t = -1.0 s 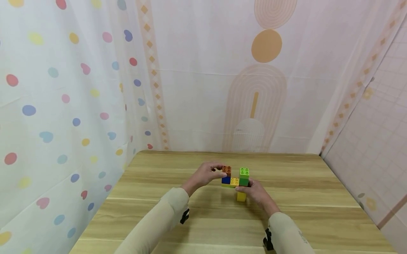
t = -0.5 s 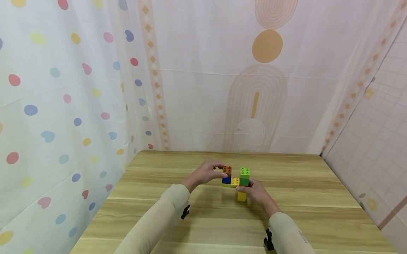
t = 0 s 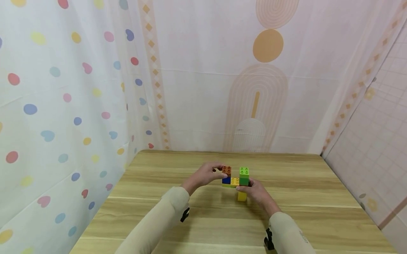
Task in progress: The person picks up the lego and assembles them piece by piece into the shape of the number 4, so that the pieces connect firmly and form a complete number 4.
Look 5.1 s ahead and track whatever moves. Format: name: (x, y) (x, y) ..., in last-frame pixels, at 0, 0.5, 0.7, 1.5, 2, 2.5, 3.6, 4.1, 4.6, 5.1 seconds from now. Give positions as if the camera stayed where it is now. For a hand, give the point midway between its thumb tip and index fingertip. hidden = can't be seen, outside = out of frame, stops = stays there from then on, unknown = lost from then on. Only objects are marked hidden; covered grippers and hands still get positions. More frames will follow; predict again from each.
multicolored lego number 4 assembly: (237, 183) (238, 183) (238, 183) (238, 183) (237, 182) (235, 180) (229, 184) (227, 188) (224, 192) (224, 191)
left hand: (219, 172) (220, 171) (219, 173) (218, 176) (216, 176) (212, 171) (206, 175) (205, 179) (202, 185) unknown
right hand: (227, 183) (227, 183) (227, 183) (227, 183) (231, 182) (232, 173) (227, 177) (224, 182) (221, 187) unknown

